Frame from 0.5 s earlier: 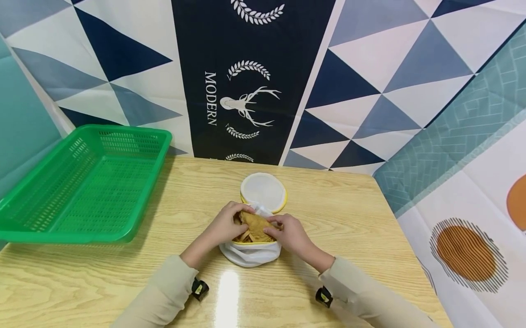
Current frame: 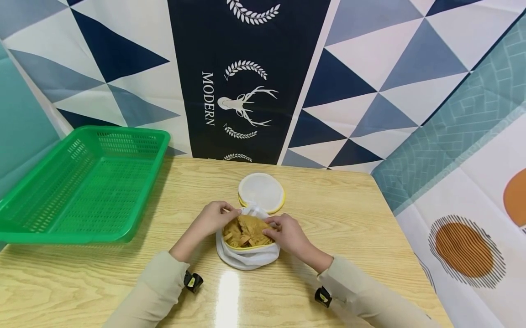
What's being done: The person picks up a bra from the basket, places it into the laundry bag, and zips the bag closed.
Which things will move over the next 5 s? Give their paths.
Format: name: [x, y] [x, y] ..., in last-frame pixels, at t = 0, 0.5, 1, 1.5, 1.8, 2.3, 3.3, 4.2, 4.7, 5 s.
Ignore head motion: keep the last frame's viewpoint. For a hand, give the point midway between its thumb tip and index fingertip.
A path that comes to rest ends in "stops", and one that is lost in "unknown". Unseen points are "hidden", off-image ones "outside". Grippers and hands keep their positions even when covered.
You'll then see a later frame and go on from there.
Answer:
left hand: [246, 212] [249, 214] [246, 214] [237, 218] [235, 223] [246, 218] [248, 230] [249, 220] [247, 212] [246, 214]

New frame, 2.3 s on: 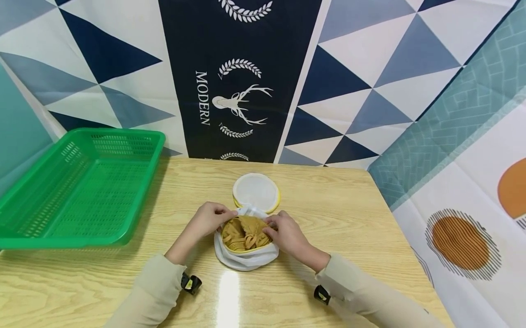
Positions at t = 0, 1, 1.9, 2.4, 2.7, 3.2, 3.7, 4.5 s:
left hand: [243, 217] [245, 229] [246, 219] [244, 211] [243, 213] [251, 219] [253, 230] [257, 233]

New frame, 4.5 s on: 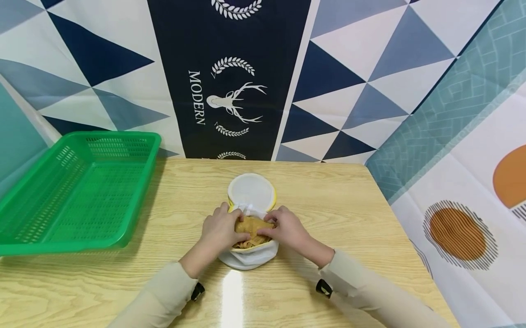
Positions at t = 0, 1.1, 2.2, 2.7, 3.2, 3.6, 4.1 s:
left hand: [255, 231] [254, 228] [249, 218] [258, 224] [254, 228] [253, 229] [254, 221]
right hand: [269, 227] [266, 230] [263, 235] [264, 235] [269, 219] [270, 210] [275, 201]

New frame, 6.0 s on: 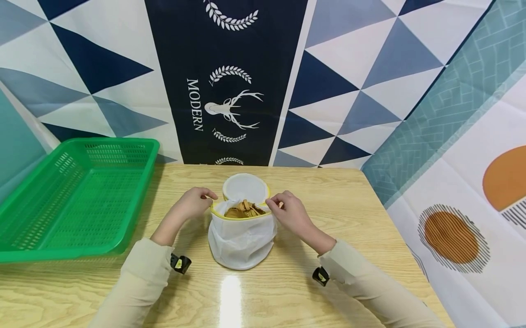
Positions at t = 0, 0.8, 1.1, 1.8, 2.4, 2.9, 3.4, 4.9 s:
mustard yellow bra: [243, 211] [243, 211] [243, 211] [243, 215] [242, 222] [240, 229] [242, 232] hidden
white mesh laundry bag with yellow zipper: [242, 238] [242, 237] [242, 238] [242, 241] [242, 245] [239, 252] [240, 254] [244, 240]
left hand: [222, 199] [227, 197] [232, 196] [247, 203] [250, 203] [246, 203] [252, 220] [245, 213]
right hand: [276, 203] [276, 200] [273, 200] [266, 202] [258, 214] [253, 231] [258, 226] [279, 203]

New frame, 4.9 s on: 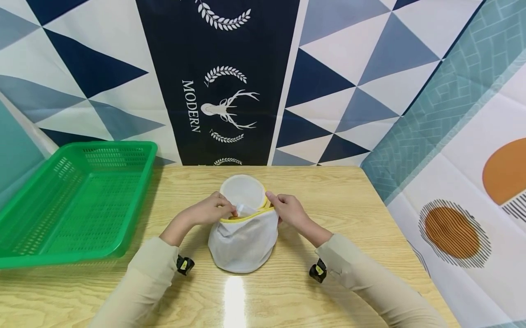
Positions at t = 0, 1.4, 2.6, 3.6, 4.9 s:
left hand: [243, 213] [231, 189] [222, 192] [227, 196] [230, 196]

